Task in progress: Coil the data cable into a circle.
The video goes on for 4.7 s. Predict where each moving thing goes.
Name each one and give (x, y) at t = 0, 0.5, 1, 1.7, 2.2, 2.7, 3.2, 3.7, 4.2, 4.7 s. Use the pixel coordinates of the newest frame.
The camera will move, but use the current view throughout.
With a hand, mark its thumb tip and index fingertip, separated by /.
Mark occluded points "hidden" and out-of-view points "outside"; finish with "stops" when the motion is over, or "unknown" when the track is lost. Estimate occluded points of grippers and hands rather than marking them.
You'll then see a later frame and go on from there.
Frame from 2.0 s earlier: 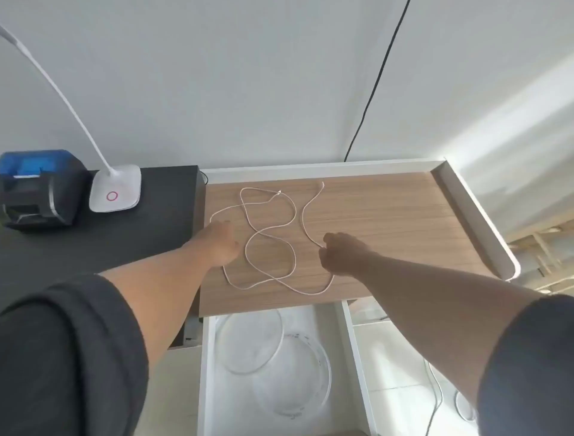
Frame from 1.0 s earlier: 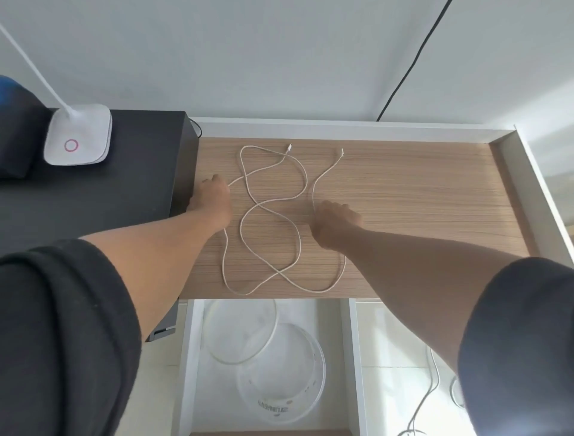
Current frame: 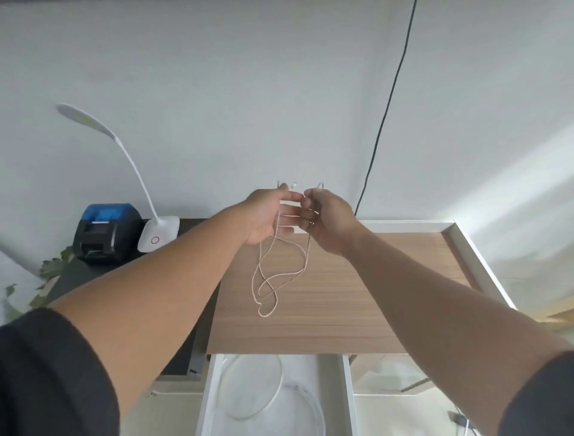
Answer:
white data cable: (280, 247) (280, 247) (262, 245) (338, 266) (379, 292) (267, 285) (223, 225) (207, 170) (286, 195) (242, 153)
left hand: (284, 185)/(303, 202) (290, 193)/(303, 219) (268, 226)/(267, 247) (361, 223)/(342, 253) (423, 259)/(402, 299) (307, 163)/(291, 210) (326, 81)/(304, 120) (349, 53)/(341, 104) (320, 93)/(330, 155) (264, 31)/(301, 82)
right hand: (310, 200)/(305, 197) (326, 166)/(319, 162) (355, 150)/(348, 146) (423, 66)/(411, 49) (422, 53)/(368, 38) outside (308, 85)/(231, 97) (371, 76)/(318, 74) (357, 16)/(300, 39) outside

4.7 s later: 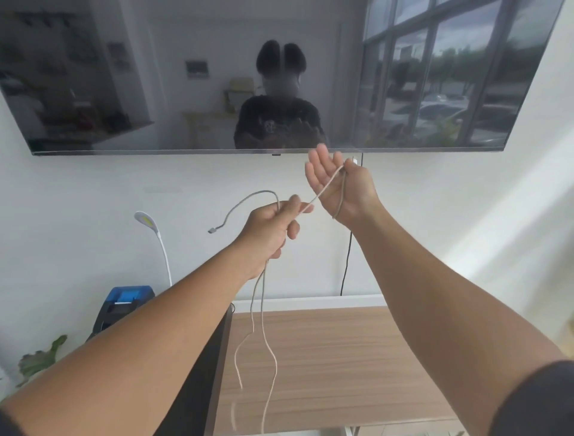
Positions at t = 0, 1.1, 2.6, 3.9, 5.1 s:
white data cable: (283, 243) (312, 235) (298, 291) (320, 269) (299, 261)
left hand: (297, 192)/(312, 210) (315, 230)/(321, 248) (318, 244)/(318, 264) (285, 238)/(302, 270) (308, 233)/(310, 259)
right hand: (346, 161)/(326, 152) (339, 153)/(321, 144) (332, 260)/(304, 263) (327, 207)/(292, 213) (323, 155)/(316, 151)

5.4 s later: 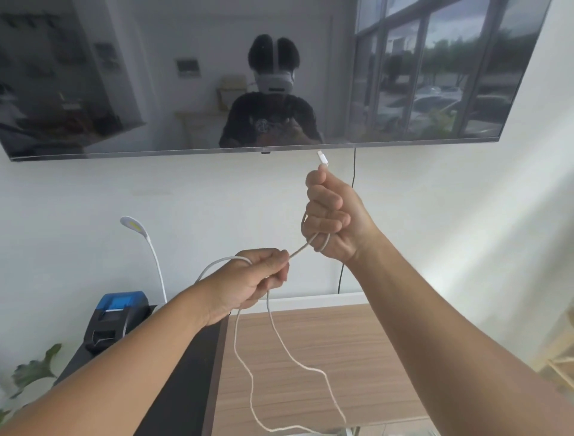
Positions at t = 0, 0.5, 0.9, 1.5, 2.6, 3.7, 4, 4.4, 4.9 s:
white data cable: (278, 279) (261, 287) (276, 291) (282, 284) (272, 288) (275, 279) (272, 277) (288, 267) (287, 275)
left hand: (289, 249)/(280, 277) (278, 212)/(273, 234) (288, 219)/(298, 236) (294, 263)/(294, 274) (282, 234)/(284, 255) (268, 264)/(264, 283) (277, 239)/(264, 256) (285, 232)/(283, 253) (291, 260)/(288, 279)
right hand: (314, 171)/(318, 180) (297, 226)/(283, 254) (289, 239)/(263, 267) (306, 218)/(276, 233) (288, 242)/(263, 264) (292, 221)/(288, 241) (283, 236)/(262, 260) (293, 232)/(265, 250) (296, 223)/(268, 231)

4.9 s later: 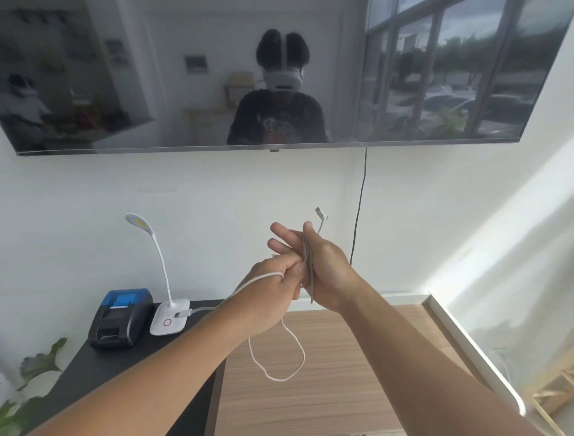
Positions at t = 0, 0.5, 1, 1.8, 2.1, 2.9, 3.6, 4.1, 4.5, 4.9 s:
white data cable: (296, 279) (296, 282) (292, 276) (302, 279) (310, 269) (301, 283) (302, 273) (316, 268) (325, 274) (310, 280)
left hand: (300, 263)/(297, 284) (286, 283)/(283, 306) (287, 233)/(280, 258) (304, 268)/(300, 292) (295, 284)/(294, 307) (278, 263)/(270, 275) (291, 235)/(291, 257) (301, 282)/(304, 306) (285, 281)/(282, 306) (288, 249)/(283, 273)
right hand: (305, 225)/(277, 232) (308, 220)/(286, 230) (295, 254)/(270, 275) (307, 234)/(279, 242) (316, 223)/(315, 233) (310, 236)/(292, 249) (300, 249)/(275, 263) (319, 228)/(303, 229) (330, 220)/(313, 232) (298, 257)/(278, 277)

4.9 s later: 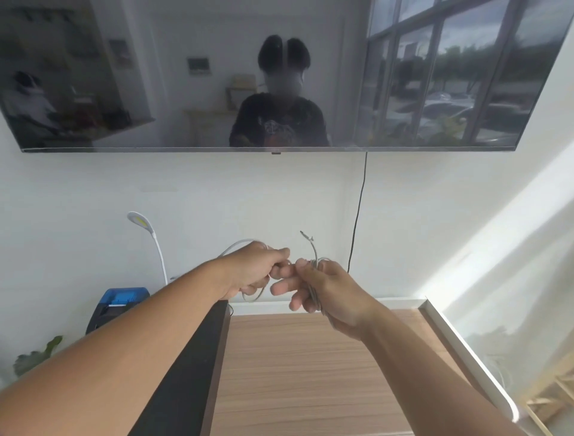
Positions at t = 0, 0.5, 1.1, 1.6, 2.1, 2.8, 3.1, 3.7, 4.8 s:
white data cable: (309, 280) (307, 279) (321, 270) (329, 266) (310, 276) (314, 267) (318, 267) (308, 276) (310, 272)
left hand: (288, 250)/(283, 273) (291, 253)/(297, 269) (301, 313)/(317, 294) (290, 285)/(283, 316) (286, 242)/(279, 266) (294, 267)/(303, 283) (295, 288)/(303, 306) (280, 253)/(281, 267) (304, 264)/(297, 275)
right hand: (299, 257)/(278, 277) (305, 254)/(282, 273) (323, 237)/(311, 239) (322, 228)/(311, 227) (298, 254)/(280, 270) (316, 242)/(296, 243) (317, 235)/(301, 238) (294, 255)/(277, 271) (306, 251)/(287, 256)

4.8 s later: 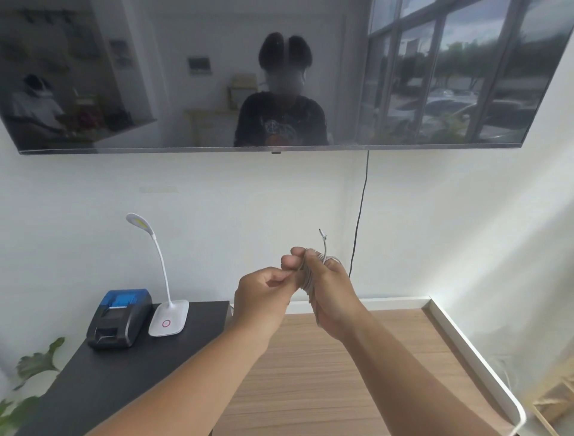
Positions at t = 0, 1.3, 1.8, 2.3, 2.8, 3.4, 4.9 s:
white data cable: (311, 274) (326, 309) (330, 301) (337, 301) (331, 299) (321, 295) (308, 295)
left hand: (305, 266)/(298, 277) (308, 274)/(324, 284) (318, 275)/(335, 291) (313, 278)/(328, 299) (328, 265)/(346, 278) (314, 276)/(324, 295) (286, 295)/(292, 286)
right hand: (307, 252)/(288, 257) (311, 268)/(310, 281) (316, 258)/(340, 295) (316, 268)/(341, 299) (316, 253)/(347, 281) (310, 250)/(329, 292) (293, 249)/(289, 258)

